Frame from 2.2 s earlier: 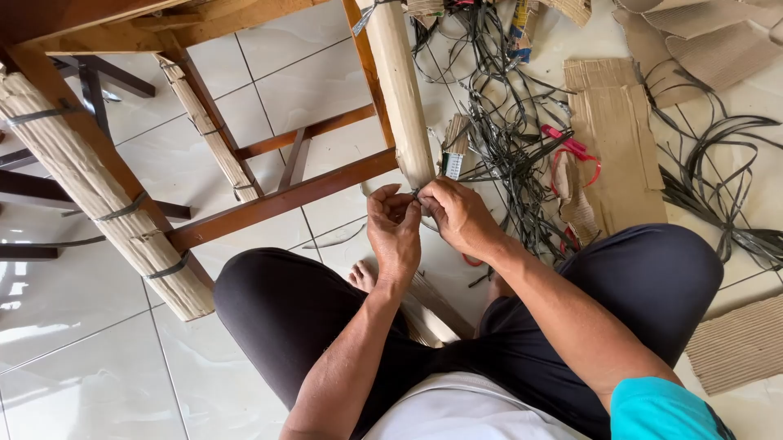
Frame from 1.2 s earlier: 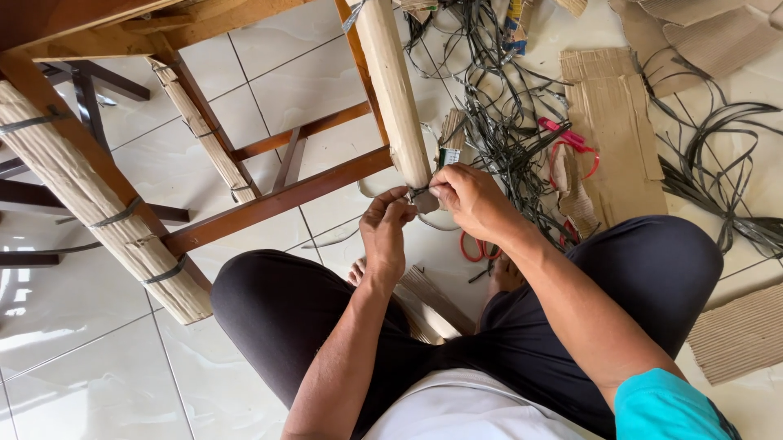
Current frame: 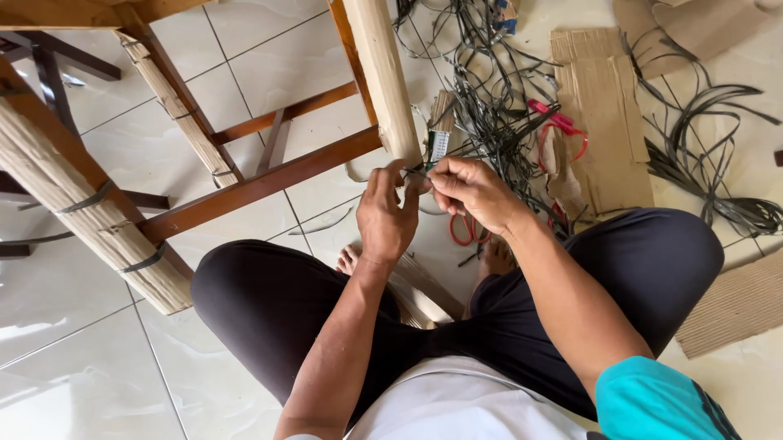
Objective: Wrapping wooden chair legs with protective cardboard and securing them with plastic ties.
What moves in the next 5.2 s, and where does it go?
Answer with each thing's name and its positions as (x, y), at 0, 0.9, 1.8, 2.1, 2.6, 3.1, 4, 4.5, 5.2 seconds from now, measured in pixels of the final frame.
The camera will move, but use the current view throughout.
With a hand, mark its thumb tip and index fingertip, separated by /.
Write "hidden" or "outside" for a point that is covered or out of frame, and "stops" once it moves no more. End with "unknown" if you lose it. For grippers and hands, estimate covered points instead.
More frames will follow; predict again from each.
red-handled scissors: (462, 225) (474, 204) (428, 226) (427, 219) (468, 215) (443, 242) stops
black plastic tie: (414, 172) (401, 171) (396, 173) (400, 174) (409, 172) stops
long black plastic tie: hidden hidden hidden hidden hidden hidden (475, 113) (482, 85) (384, 59)
left hand: (412, 186)/(403, 162) (390, 172)/(397, 175) (385, 177)/(385, 177) (384, 178)/(385, 179) (371, 180)/(372, 178) (419, 191)/(412, 187) (458, 234)/(462, 214) (490, 110)/(488, 91) (338, 84)/(344, 98)
right hand: (434, 177)/(430, 188) (470, 220)/(482, 205) (410, 236)/(414, 221) (404, 221)/(409, 214) (447, 204)/(451, 199) (441, 244)/(454, 232) (487, 124)/(475, 113) (494, 81)/(486, 72) outside

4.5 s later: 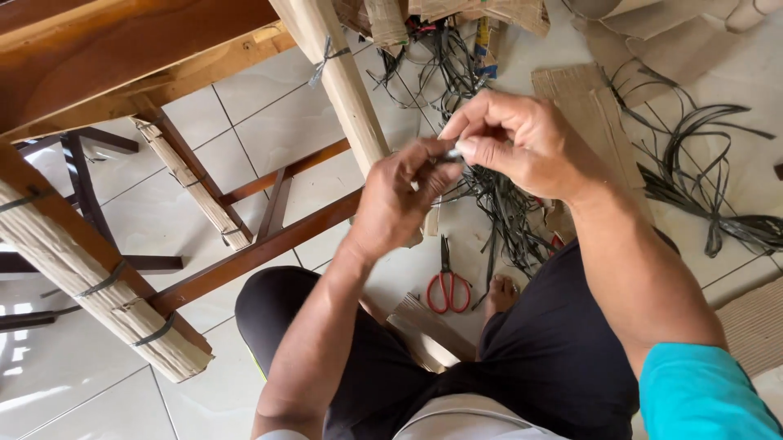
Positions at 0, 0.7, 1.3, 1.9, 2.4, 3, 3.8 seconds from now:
long black plastic tie: (450, 153) (361, 135) (364, 145) (369, 116) (378, 119) (356, 129) (367, 133)
left hand: (460, 174)/(457, 156) (321, 161)/(329, 172) (353, 153)/(354, 165) (312, 117)/(323, 128) (335, 117)/(349, 137) (353, 127)/(355, 129) (370, 134)/(381, 120)
right hand: (460, 148)/(452, 142) (481, 65)/(479, 28) (380, 144)/(373, 114) (419, 96)/(413, 106) (375, 129)/(379, 143) (365, 137)/(372, 131) (372, 130)/(379, 150)

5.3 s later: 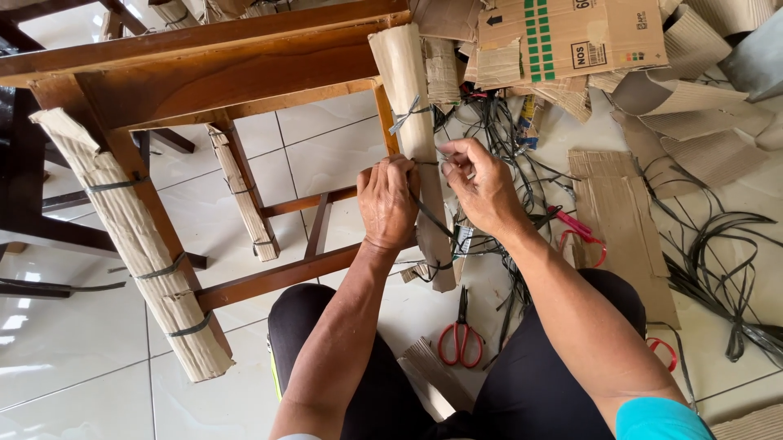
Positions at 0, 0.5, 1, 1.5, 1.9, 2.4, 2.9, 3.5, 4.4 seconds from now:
long black plastic tie: (427, 164) (426, 169) (422, 171) (417, 174) (421, 173) (427, 170) (443, 158) (431, 160) (423, 162)
left hand: (409, 163)/(410, 170) (423, 174)/(424, 185) (403, 184)/(395, 196) (405, 174)/(396, 187) (399, 174)/(391, 188) (426, 158)/(422, 170) (430, 154)/(431, 151) (426, 155)/(429, 149) (422, 162)/(413, 146)
right hand: (447, 167)/(443, 151) (428, 162)/(429, 170) (456, 155)/(454, 166) (445, 155)/(439, 168) (458, 144)/(454, 153) (457, 143)/(456, 154) (488, 145)/(482, 176) (442, 166)/(434, 160) (433, 171)/(425, 153)

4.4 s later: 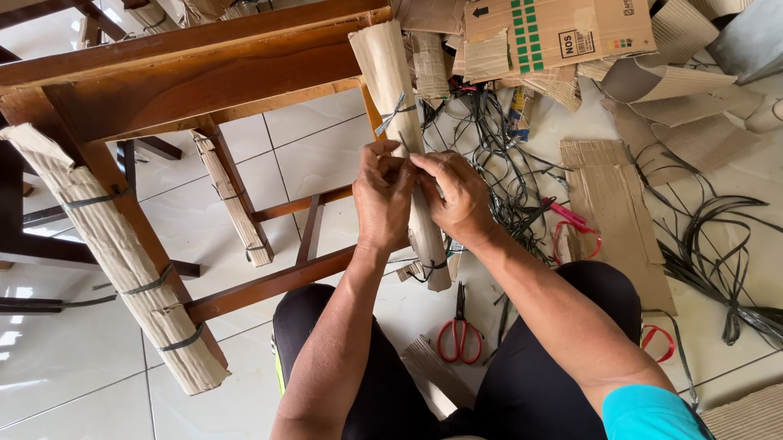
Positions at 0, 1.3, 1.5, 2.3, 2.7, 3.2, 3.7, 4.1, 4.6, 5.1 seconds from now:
long black plastic tie: (410, 163) (414, 170) (414, 170) (416, 173) (412, 171) (417, 170) (420, 169) (433, 169) (456, 181) (461, 179)
left hand: (409, 162)/(399, 147) (413, 178)/(410, 180) (413, 179)/(409, 185) (416, 181)/(412, 177) (397, 176)/(394, 185) (395, 162)/(407, 176) (395, 167)/(397, 181) (418, 184)/(419, 162) (435, 181)/(436, 170) (431, 173)/(435, 170)
right hand: (420, 171)/(411, 153) (417, 169)/(416, 171) (419, 170)/(417, 173) (419, 165)/(417, 175) (427, 159)/(431, 166) (435, 163)/(434, 167) (455, 171)/(453, 179) (482, 178)/(484, 187) (518, 202)/(515, 213) (545, 209)/(541, 217)

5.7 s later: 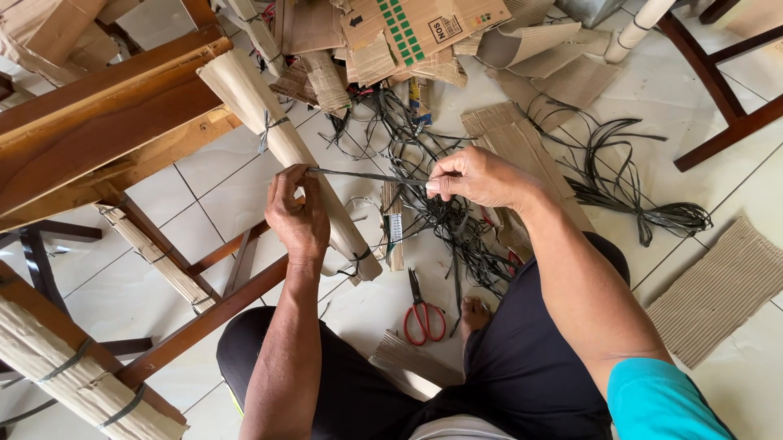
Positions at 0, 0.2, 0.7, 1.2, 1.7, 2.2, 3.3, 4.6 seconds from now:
long black plastic tie: (343, 174) (341, 173) (334, 180) (331, 180) (330, 180) (328, 181) (326, 183) (286, 179)
left hand: (309, 172)/(312, 168) (303, 171)/(307, 168) (294, 171)/(300, 171) (291, 170)/(297, 170) (288, 169)/(295, 170) (282, 169)/(292, 172) (281, 170)/(293, 171) (221, 185)/(242, 193)
right hand: (429, 187)/(427, 193) (434, 187)/(431, 192) (431, 208)/(436, 219) (434, 210)/(435, 219) (434, 211)/(434, 219) (432, 214)/(433, 223) (427, 218)/(429, 226) (419, 305)/(432, 281)

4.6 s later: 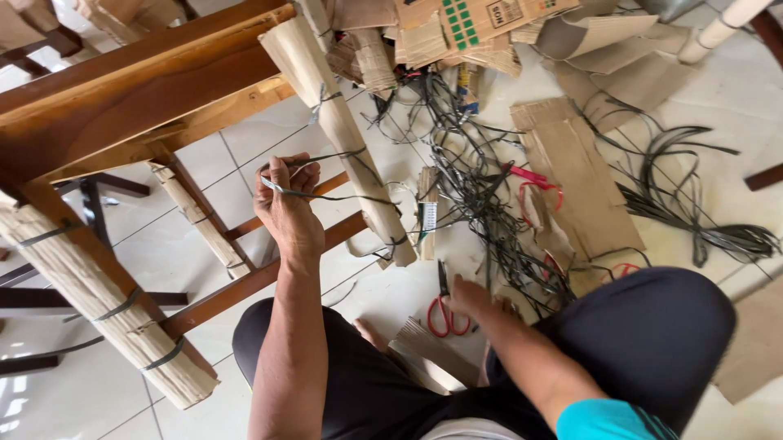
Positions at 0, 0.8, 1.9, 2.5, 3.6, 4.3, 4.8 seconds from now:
red-handled scissors: (445, 304) (438, 265) (378, 196) (458, 261) (447, 278) stops
long black plastic tie: (330, 156) (317, 161) (314, 171) (353, 152) stops
crumpled corrugated cardboard strip: (546, 229) (546, 229) (546, 229) (546, 229) (552, 225) (541, 100) (249, 225)
left hand: (271, 157)/(289, 167) (193, 181)/(228, 185) (194, 197)/(230, 209) (263, 182)/(273, 183) (407, 254)/(401, 268) (427, 256)/(417, 234) (384, 321)/(374, 313)
right hand: (443, 297)/(459, 276) (438, 271)/(443, 256) (374, 200)/(369, 196) (448, 260)/(454, 267) (554, 235)/(586, 230) (563, 128)/(559, 118) (315, 208)/(285, 191)

